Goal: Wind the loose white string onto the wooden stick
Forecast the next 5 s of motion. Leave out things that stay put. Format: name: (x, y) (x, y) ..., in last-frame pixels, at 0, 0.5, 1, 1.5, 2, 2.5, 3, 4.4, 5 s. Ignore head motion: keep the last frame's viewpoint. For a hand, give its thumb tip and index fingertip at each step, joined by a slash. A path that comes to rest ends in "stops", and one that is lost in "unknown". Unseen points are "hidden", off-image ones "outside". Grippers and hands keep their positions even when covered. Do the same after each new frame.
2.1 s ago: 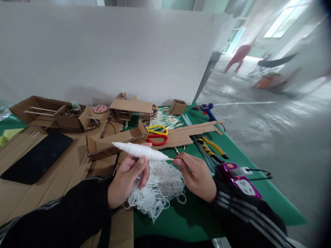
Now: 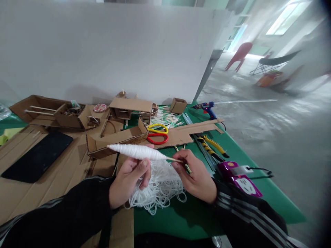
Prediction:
wooden stick wound with white string: (138, 152) (136, 153) (136, 154) (135, 154) (136, 153) (136, 154) (137, 152) (161, 153) (160, 156)
tangled pile of white string: (156, 186) (156, 186) (156, 186) (156, 186) (156, 186) (156, 187) (156, 186) (153, 187) (149, 183)
left hand: (148, 159)/(151, 144) (148, 159)/(152, 146) (148, 159)/(152, 145) (149, 161)/(154, 148) (149, 160)/(151, 145) (150, 160)/(151, 146) (149, 158)/(153, 148) (147, 181)/(147, 178) (141, 174)/(140, 172)
right hand: (174, 163)/(174, 161) (173, 163)/(172, 164) (174, 162)/(172, 164) (172, 164)/(171, 163) (171, 165)/(168, 166) (171, 163)/(171, 164) (172, 164)/(169, 165) (157, 168)/(158, 168) (154, 170)/(151, 167)

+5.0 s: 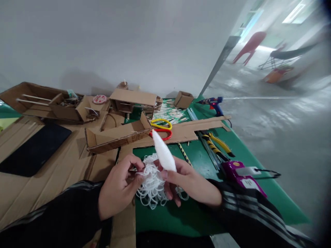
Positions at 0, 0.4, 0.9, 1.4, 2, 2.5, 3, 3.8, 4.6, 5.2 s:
wooden stick wound with white string: (165, 155) (168, 155) (171, 156) (160, 172) (158, 169) (166, 160) (161, 165) (159, 168) (172, 156) (169, 157)
tangled pile of white string: (153, 183) (156, 187) (157, 187) (156, 192) (153, 193) (159, 191) (157, 188) (157, 191) (155, 190) (157, 195)
left hand: (144, 173)/(143, 171) (136, 165)/(135, 166) (147, 180)/(149, 167) (153, 185)/(145, 184) (151, 175)/(142, 176) (150, 191)/(142, 183) (148, 182)/(144, 181) (150, 188)/(149, 178) (141, 170)/(134, 180) (149, 196)/(155, 188)
right hand: (159, 170)/(155, 166) (161, 172)/(164, 170) (164, 172)/(166, 170) (154, 191)/(150, 182) (153, 198)/(149, 173) (160, 181)/(158, 169) (156, 188)/(153, 173) (156, 190)/(152, 179) (165, 173)/(159, 165) (162, 176)/(162, 176)

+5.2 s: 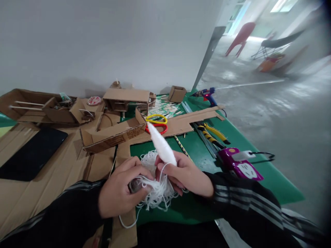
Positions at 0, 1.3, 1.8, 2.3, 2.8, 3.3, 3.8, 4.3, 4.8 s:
wooden stick wound with white string: (163, 147) (154, 160) (154, 158) (159, 153) (155, 157) (157, 153) (156, 153) (152, 162) (150, 165)
tangled pile of white string: (154, 185) (149, 193) (149, 192) (152, 188) (149, 188) (149, 190) (151, 190) (150, 189) (145, 186)
left hand: (147, 187)/(152, 178) (144, 178)/(144, 168) (146, 177)/(143, 170) (148, 175)/(148, 176) (133, 168)/(131, 172) (138, 176)/(130, 191) (141, 185)/(145, 186) (140, 192)/(153, 178) (120, 160)/(123, 159)
right hand: (157, 166)/(158, 167) (151, 182)/(149, 174) (152, 182)/(153, 173) (158, 176)/(157, 168) (156, 180)/(150, 169) (158, 175)/(153, 166) (159, 176)/(151, 166) (156, 189)/(148, 172) (152, 186)/(152, 181)

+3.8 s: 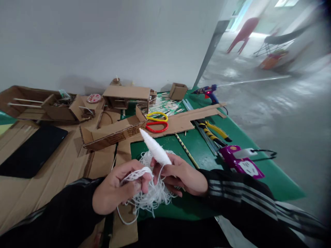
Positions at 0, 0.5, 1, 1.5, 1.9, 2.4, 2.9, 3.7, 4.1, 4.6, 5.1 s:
wooden stick wound with white string: (157, 150) (153, 160) (151, 163) (150, 205) (144, 178) (158, 179) (145, 189) (103, 149) (112, 145) (148, 134) (146, 144)
tangled pile of white string: (152, 187) (152, 187) (146, 183) (157, 177) (153, 190) (154, 172) (159, 167) (151, 176) (156, 176) (158, 180) (157, 180)
left hand: (142, 182)/(147, 183) (142, 189)/(154, 175) (121, 157)/(123, 156) (142, 166)/(146, 168) (123, 149)/(122, 148) (142, 180)/(145, 151) (161, 203)/(157, 178) (112, 153)/(112, 141) (134, 151)/(125, 139) (151, 180)/(151, 161) (152, 167)/(151, 167)
right hand: (160, 173)/(152, 163) (157, 186)/(149, 169) (153, 183)/(153, 179) (166, 234)/(166, 218) (152, 180)/(159, 192) (166, 173)/(160, 207) (156, 171)/(162, 189) (166, 156)/(165, 171) (179, 153)/(175, 136) (162, 155)/(161, 157) (157, 164)/(158, 164)

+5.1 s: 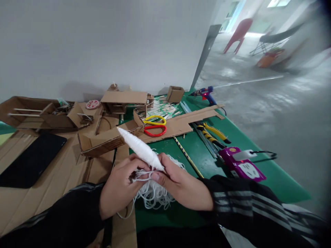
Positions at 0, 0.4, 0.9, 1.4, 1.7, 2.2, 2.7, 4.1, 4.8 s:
wooden stick wound with white string: (143, 150) (144, 151) (144, 151) (153, 140) (142, 151) (150, 143) (147, 146) (150, 142) (137, 166)
left hand: (149, 173)/(148, 173) (150, 172)/(145, 175) (147, 179)/(149, 172) (144, 177)/(142, 174) (145, 175)/(138, 173) (139, 169)/(131, 173) (148, 181)/(149, 178) (148, 197)/(153, 204) (145, 189)/(142, 192)
right hand: (154, 171)/(155, 171) (156, 171)/(159, 171) (158, 170)/(159, 171) (159, 165)/(156, 165) (152, 175)/(148, 170) (156, 166)/(153, 165) (156, 167)/(152, 165) (156, 163)/(156, 167) (151, 207)/(157, 177)

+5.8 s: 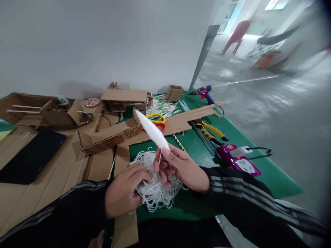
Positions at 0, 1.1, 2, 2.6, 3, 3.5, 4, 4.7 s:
wooden stick wound with white string: (154, 133) (146, 146) (149, 140) (152, 138) (151, 140) stops
left hand: (146, 185)/(151, 184) (154, 179)/(148, 176) (144, 163)/(144, 169) (147, 172)/(147, 165) (152, 174)/(150, 173) (148, 171)/(142, 172) (152, 181)/(148, 173) (141, 169)/(140, 174)
right hand: (163, 148)/(159, 156) (152, 186)/(154, 167) (156, 161)/(161, 163) (150, 179)/(160, 162) (151, 174)/(159, 164) stops

